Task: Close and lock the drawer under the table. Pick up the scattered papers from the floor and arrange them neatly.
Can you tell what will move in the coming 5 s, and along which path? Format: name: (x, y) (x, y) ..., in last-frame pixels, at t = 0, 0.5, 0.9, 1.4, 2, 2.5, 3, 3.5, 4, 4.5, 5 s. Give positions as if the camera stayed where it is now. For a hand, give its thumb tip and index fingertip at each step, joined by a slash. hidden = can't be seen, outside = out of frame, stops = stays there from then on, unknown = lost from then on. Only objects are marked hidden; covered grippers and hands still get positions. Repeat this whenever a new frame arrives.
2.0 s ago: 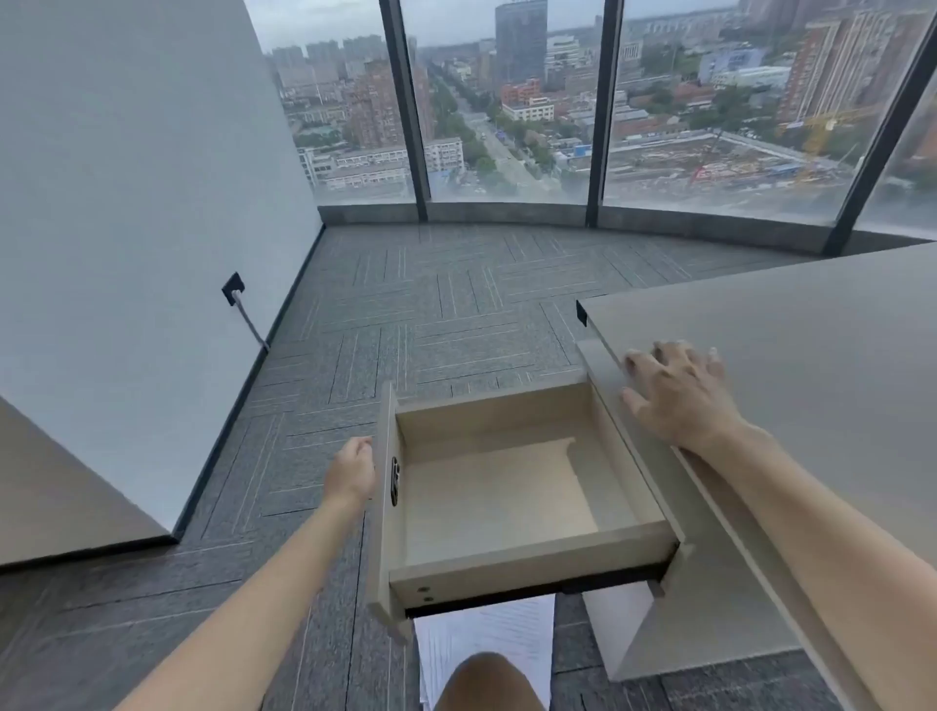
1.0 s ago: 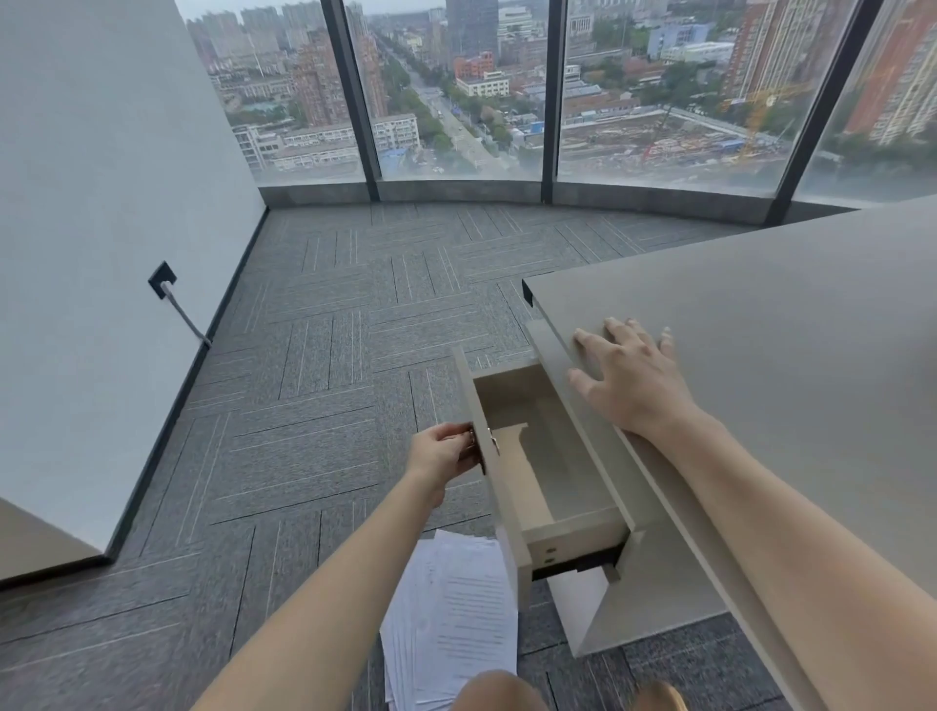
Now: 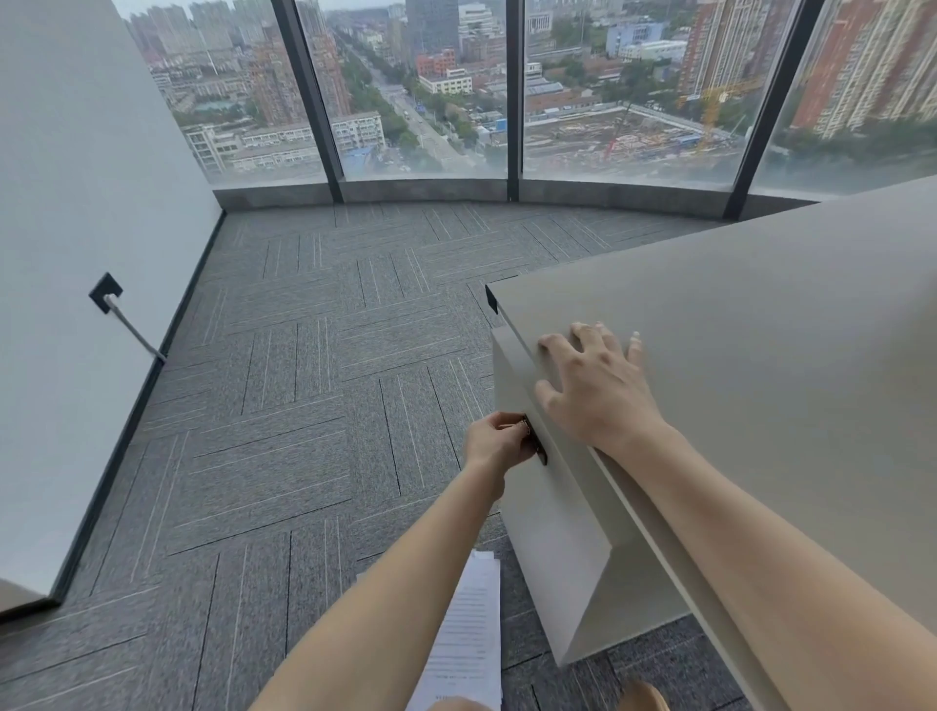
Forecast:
stack of printed white papers: (464, 630) (464, 630) (464, 630) (464, 630) (464, 630) (464, 630) (464, 630) (443, 647) (444, 642) (452, 639) (443, 641)
left hand: (527, 428)/(528, 424) (529, 433)/(522, 429) (521, 432)/(523, 440) (453, 446)/(451, 432) (277, 612)/(273, 580) (308, 590)/(299, 581) (349, 613)/(343, 610) (357, 655)/(359, 651) (370, 643)/(365, 630) (389, 639)/(362, 626) (391, 635)/(373, 635)
right hand: (541, 381)/(544, 351) (539, 381)/(544, 346) (542, 381)/(544, 346) (519, 411)/(524, 373) (355, 620)/(381, 551) (376, 576)/(393, 550) (425, 583)/(437, 572) (456, 619)/(477, 594) (460, 623)/(485, 598) (481, 615)/(489, 608) (465, 624)/(476, 611)

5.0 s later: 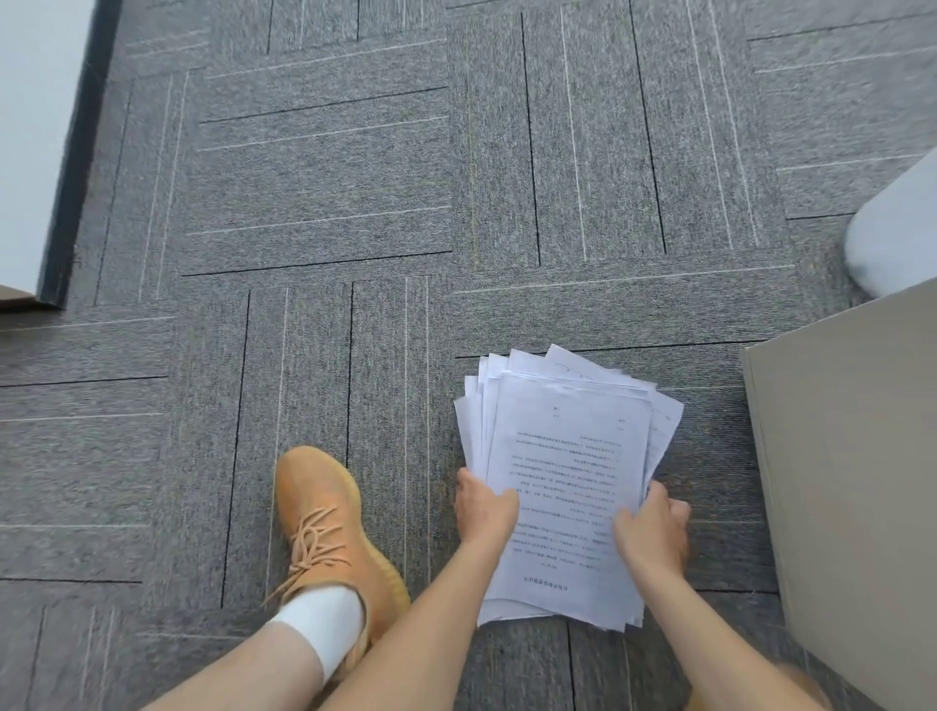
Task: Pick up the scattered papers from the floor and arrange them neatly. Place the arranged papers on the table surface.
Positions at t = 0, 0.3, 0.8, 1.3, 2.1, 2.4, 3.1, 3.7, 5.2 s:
stack of printed white papers: (565, 488) (563, 488) (570, 492) (566, 509) hidden hidden hidden hidden hidden
left hand: (504, 496)/(472, 476) (515, 498)/(470, 483) (513, 498)/(502, 481) (504, 501)/(498, 471) unknown

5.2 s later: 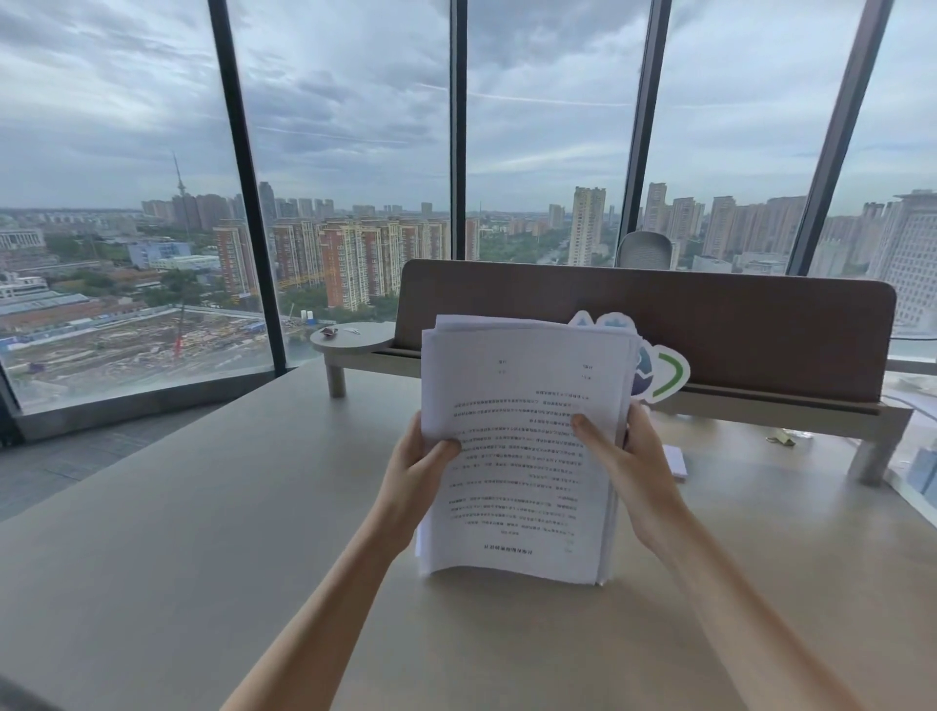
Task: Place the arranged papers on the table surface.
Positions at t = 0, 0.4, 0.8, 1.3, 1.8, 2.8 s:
stack of printed white papers: (521, 449) (524, 435) (529, 444) (518, 445) (447, 447) (302, 460)
left hand: (456, 450)/(465, 414) (449, 447)/(452, 427) (439, 481)/(458, 434) (442, 487)/(453, 475) (368, 487)/(374, 491) (233, 454)/(243, 448)
right hand: (574, 418)/(585, 403) (586, 418)/(583, 401) (584, 449)/(584, 428) (568, 476)/(570, 461) (516, 461)/(505, 439) (347, 468)/(343, 460)

